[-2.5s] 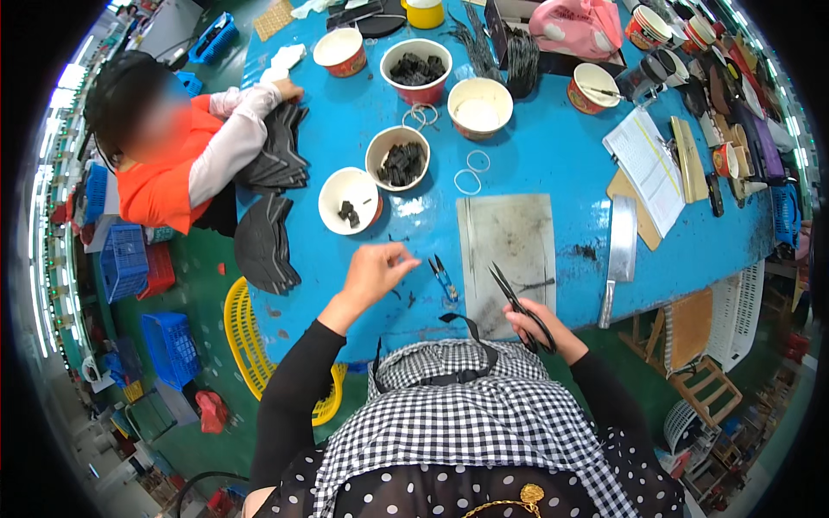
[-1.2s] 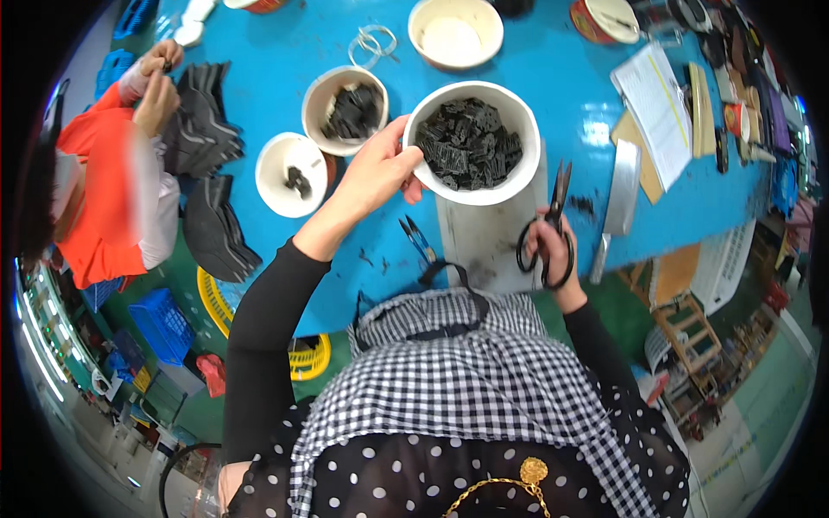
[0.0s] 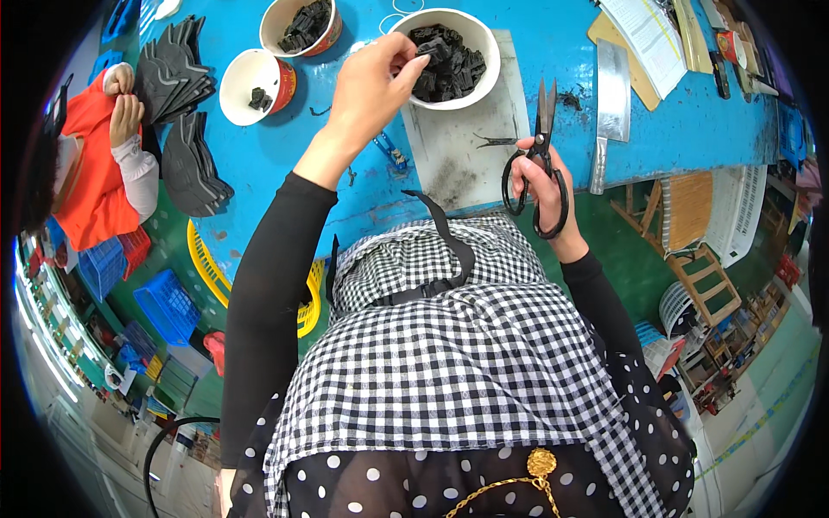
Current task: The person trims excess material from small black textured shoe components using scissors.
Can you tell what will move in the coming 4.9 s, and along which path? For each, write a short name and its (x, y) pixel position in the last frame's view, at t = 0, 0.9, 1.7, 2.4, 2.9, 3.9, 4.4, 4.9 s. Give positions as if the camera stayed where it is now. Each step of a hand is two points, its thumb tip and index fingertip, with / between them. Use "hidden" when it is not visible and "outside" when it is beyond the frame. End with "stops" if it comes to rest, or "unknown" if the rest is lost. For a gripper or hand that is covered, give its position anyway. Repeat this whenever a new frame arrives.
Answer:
large black-handled scissors: (540, 145) (547, 86) (532, 35) (536, 49) (581, 32) (646, 110) (615, 141) (633, 152)
bunch of black ribbed pieces: hidden (438, 56) (468, 63) (465, 72) (528, 59) (532, 153) (508, 188) (503, 188)
left hand: (423, 62)/(410, 56) (422, 61)/(429, 40) (455, 87)/(450, 50) (468, 100)/(471, 37) (457, 69)/(453, 28) (511, 162)/(510, 170) (475, 187)/(490, 193) (508, 217)/(510, 177)
right hand: (526, 160)/(521, 148) (502, 116)/(516, 83) (482, 84)/(496, 35) (486, 95)/(505, 35) (558, 67)/(536, 29) (543, 175)/(579, 83) (524, 217)/(547, 114) (545, 232)/(571, 114)

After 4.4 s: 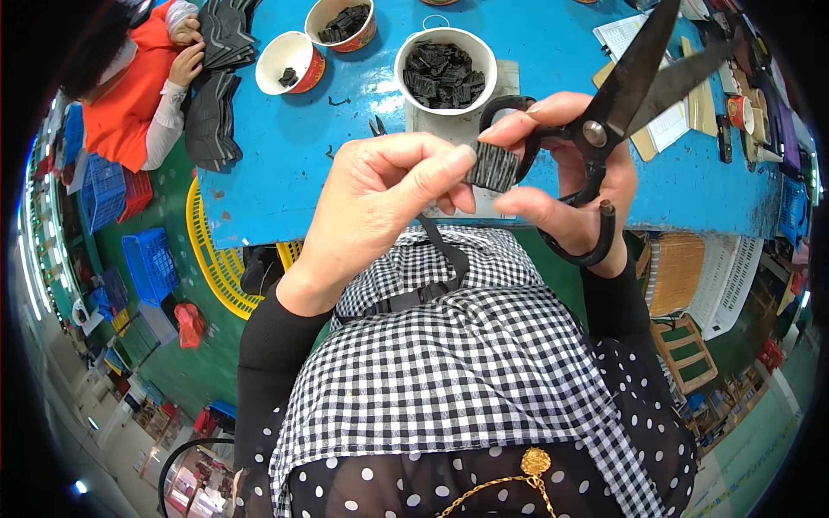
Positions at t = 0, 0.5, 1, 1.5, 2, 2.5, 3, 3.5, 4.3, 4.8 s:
large black-handled scissors: (595, 133) (610, 142) (613, 136) (468, 194) (417, 184) (425, 181) (443, 181) (428, 198) (411, 220) (409, 229)
bunch of black ribbed pieces: (492, 167) (487, 168) (449, 196) (357, 203) (329, 194) (322, 183) (332, 171) (332, 195) (322, 220) (322, 230)
left hand: (462, 158)/(477, 175) (488, 193)/(497, 163) (440, 219)/(457, 173) (359, 222)/(335, 202) (320, 211)/(307, 191) (317, 209)/(306, 183) (302, 186)/(335, 164) (300, 209)/(324, 203) (304, 229)/(325, 224) (314, 223)/(321, 240)
right hand: (504, 199)/(534, 102) (521, 211)/(556, 104) (506, 227)/(539, 101) (456, 296)/(436, 165) (419, 297)/(397, 162) (423, 266)/(409, 161) (437, 258)/(432, 164) (424, 286)/(415, 185) (413, 279)/(406, 214) (412, 258)/(413, 229)

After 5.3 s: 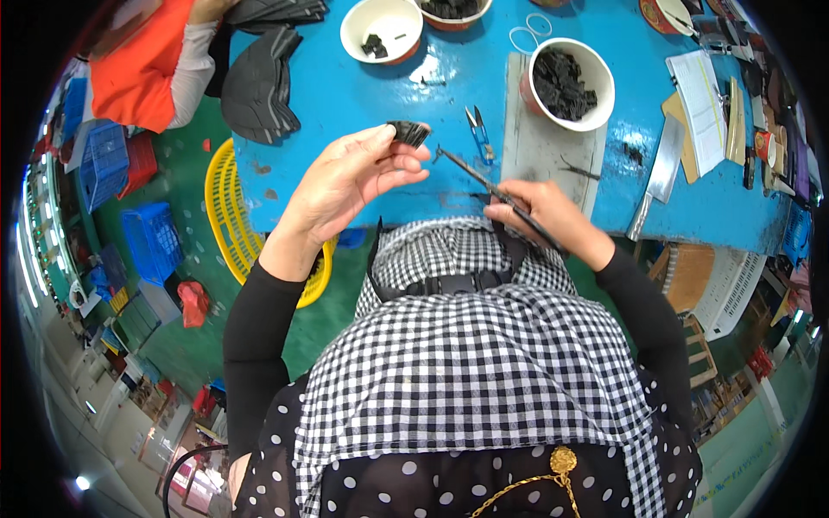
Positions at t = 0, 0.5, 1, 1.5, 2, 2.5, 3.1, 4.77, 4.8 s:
large black-handled scissors: (499, 194) (481, 196) (487, 201) (535, 214) (548, 220) (559, 225) (571, 223) (677, 158) (674, 158)
bunch of black ribbed pieces: (409, 133) (402, 29) stops
bunch of black ribbed pieces: hidden hidden hidden hidden hidden hidden (557, 78) (596, 179) (597, 180)
left hand: (391, 130)/(420, 130) (373, 33)/(355, 57) (450, 184)/(454, 186) (417, 142)/(424, 134) (520, 102)/(519, 89) (554, 98)/(562, 84) (560, 94)/(563, 74) (596, 197)/(599, 144) (598, 199)/(598, 148)
right hand: (492, 213)/(510, 207) (475, 218)/(490, 206) (489, 227)/(496, 199) (527, 231)/(533, 209) (542, 242)/(548, 221) (553, 241)/(558, 222) (559, 237)/(563, 219) (615, 201)/(641, 137) (613, 200)/(639, 137)

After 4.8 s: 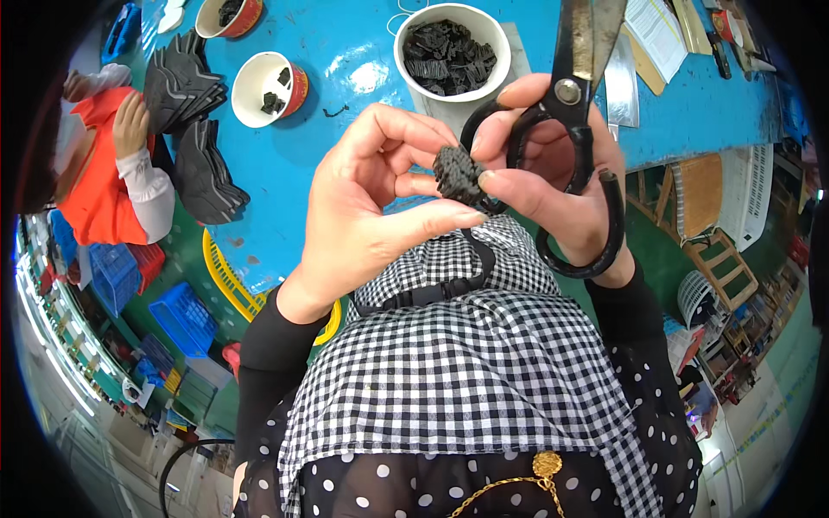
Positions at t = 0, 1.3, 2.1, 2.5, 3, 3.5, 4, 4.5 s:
large black-handled scissors: (566, 92) (565, 71) (589, 111) (557, 139) (470, 160) (452, 75) (454, 71) (430, 27)
bunch of black ribbed pieces: (284, 76) (284, 76) (284, 76) (284, 76) (284, 76) (284, 76) (289, 77) (257, 108)
bunch of black ribbed pieces: (459, 175) (447, 111) (381, 158) (366, 173) (352, 201) hidden hidden hidden
left hand: (468, 198)/(446, 135) (440, 126)/(435, 80) (453, 169)/(453, 145) (426, 175)/(447, 169) (386, 198)/(411, 168) (272, 96)/(266, 90) (282, 83)/(277, 80) (247, 130)/(268, 90)
right hand: (492, 189)/(505, 89) (485, 155)/(509, 40) (482, 199)/(516, 63) (465, 202)/(492, 77) (416, 222)/(408, 115) (404, 174)/(412, 81) (412, 153)/(425, 82) (379, 136)/(392, 43)

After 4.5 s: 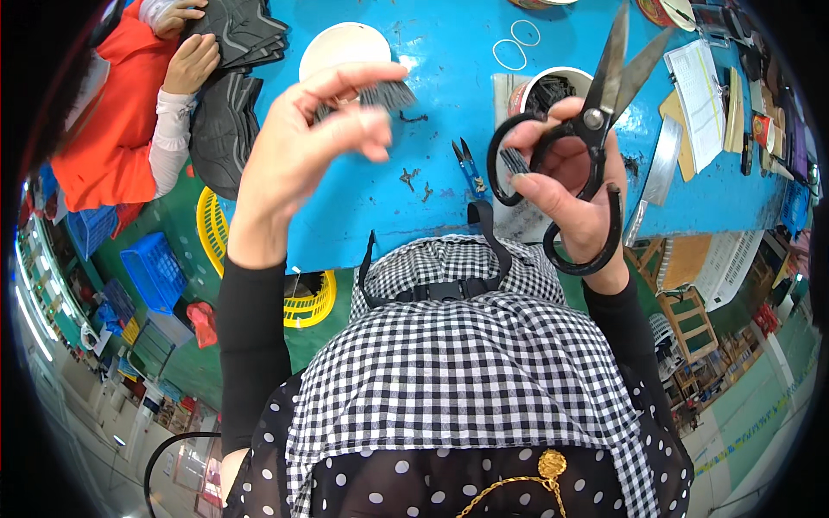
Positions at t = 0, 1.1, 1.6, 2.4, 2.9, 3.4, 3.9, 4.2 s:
large black-handled scissors: (593, 120) (651, 197) (595, 116) (600, 130) (680, 211) (639, 241) (670, 242) (664, 255)
bunch of black ribbed pieces: (385, 96) (462, 219) (425, 169) (354, 57) stops
bunch of black ribbed pieces: hidden (398, 241) (373, 200) (459, 170) (502, 247) (535, 267) (527, 279) (535, 288)
left hand: (381, 119)/(396, 80) (479, 270)/(460, 196) (451, 206)/(427, 145) (464, 165)/(478, 94) (540, 327)/(522, 180) (532, 321)/(536, 214) (509, 300)/(517, 234) (521, 309)/(509, 202)
right hand: (522, 183)/(552, 109) (516, 282)/(590, 158) (517, 208)/(543, 95) (517, 206)/(558, 108) (557, 270)/(631, 156) (537, 296)/(602, 211) (568, 294)/(628, 209) (563, 304)/(635, 213)

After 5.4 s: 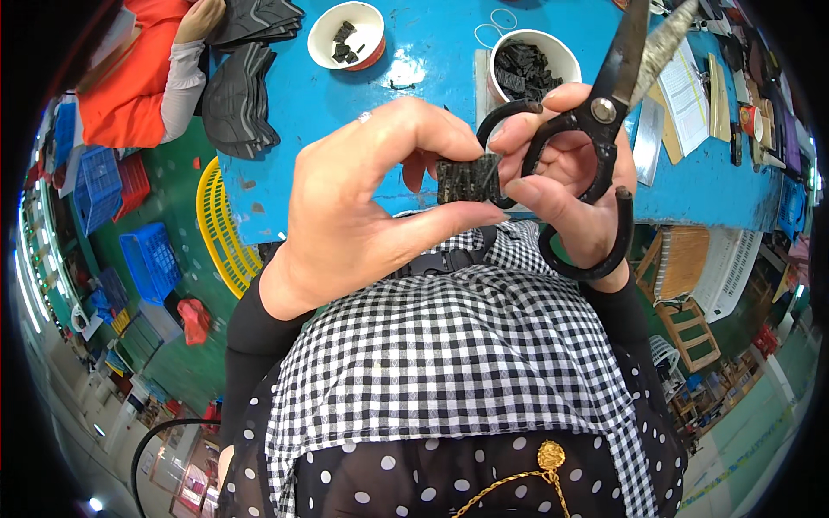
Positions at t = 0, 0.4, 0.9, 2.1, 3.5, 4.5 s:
large black-handled scissors: (602, 110) (587, 92) (568, 98) (558, 110) (555, 122) (525, 121)
bunch of black ribbed pieces: (468, 179) (463, 175) (451, 177) (465, 196) (479, 147) hidden
left hand: (470, 216)/(461, 155) (463, 204)/(472, 146) (454, 206)/(469, 144) (475, 244)/(469, 169) (447, 124)/(475, 139) (334, 45)/(343, 43)
right hand: (518, 189)/(545, 95) (517, 164)/(530, 93) (495, 183)/(516, 96) (490, 197)/(514, 109) (488, 174)/(526, 97) (493, 157)/(502, 126)

